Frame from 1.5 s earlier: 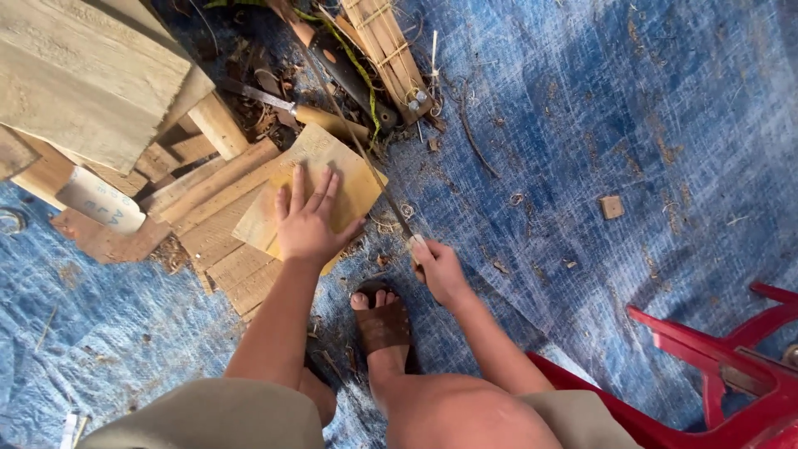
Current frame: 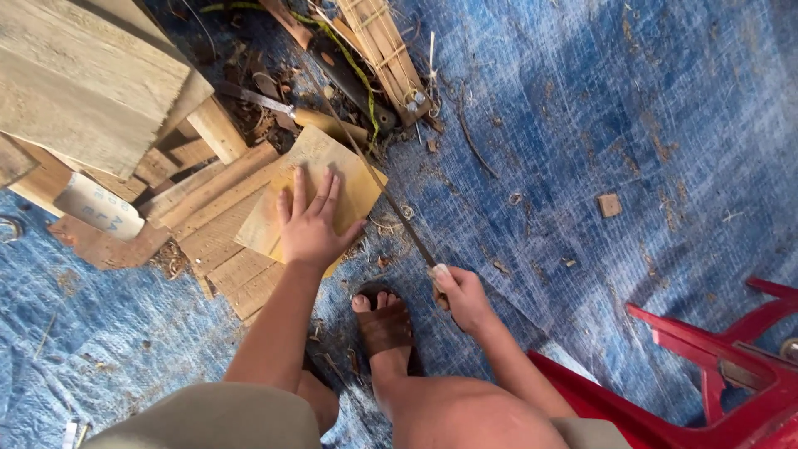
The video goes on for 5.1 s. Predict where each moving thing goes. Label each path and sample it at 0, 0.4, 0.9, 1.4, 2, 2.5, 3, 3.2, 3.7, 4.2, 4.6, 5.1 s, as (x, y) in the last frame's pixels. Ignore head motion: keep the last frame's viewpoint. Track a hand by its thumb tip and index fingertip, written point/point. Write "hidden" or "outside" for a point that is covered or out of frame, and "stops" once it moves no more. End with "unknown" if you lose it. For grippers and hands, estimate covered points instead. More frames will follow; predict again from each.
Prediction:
hand saw with long dark blade: (399, 213) (404, 212) (398, 202) (398, 200) (406, 203) (404, 202) (403, 207) (402, 213) (399, 202) (414, 186) (411, 187) (416, 179)
thin square yellowish wooden board: (312, 201) (315, 200) (314, 197) (313, 197) (315, 197) (316, 198) (313, 204) (312, 199) (311, 197) (306, 198) (316, 205) (325, 180)
left hand: (366, 222)/(339, 176) (367, 221)/(339, 175) (366, 221)/(338, 175) (366, 219)/(337, 173) (367, 222)/(341, 174) (370, 221)/(339, 169) (368, 221)/(340, 176) (365, 219)/(338, 173) (363, 219)/(340, 172) (356, 209)/(321, 163) (337, 199)/(276, 175) (324, 182)/(297, 166)
right hand: (437, 266)/(432, 295) (441, 264)/(437, 292) (435, 253)/(434, 281) (433, 242)/(436, 270) (434, 239)/(436, 270) (430, 246)/(433, 267) (431, 248)/(434, 276) (430, 255)/(430, 284) (429, 249)/(424, 275) (445, 242)/(440, 236) (441, 238)/(445, 227) (443, 237)/(449, 224)

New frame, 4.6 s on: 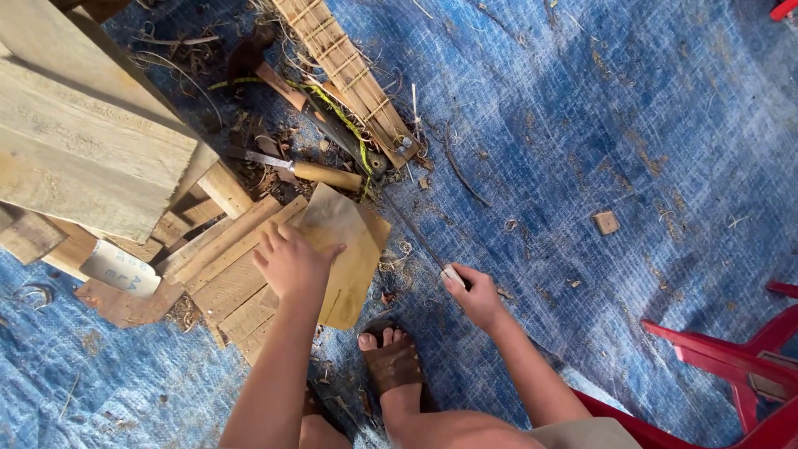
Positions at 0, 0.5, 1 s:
hand saw with long dark blade: (413, 228) (416, 221) (393, 209)
thin square yellowish wooden board: (324, 254) (329, 232) (316, 264)
left hand: (343, 247)/(286, 230) (328, 234)/(302, 222) (306, 248)/(279, 237)
right hand: (446, 276)/(451, 264) (447, 274)/(453, 261) (418, 268)/(443, 245)

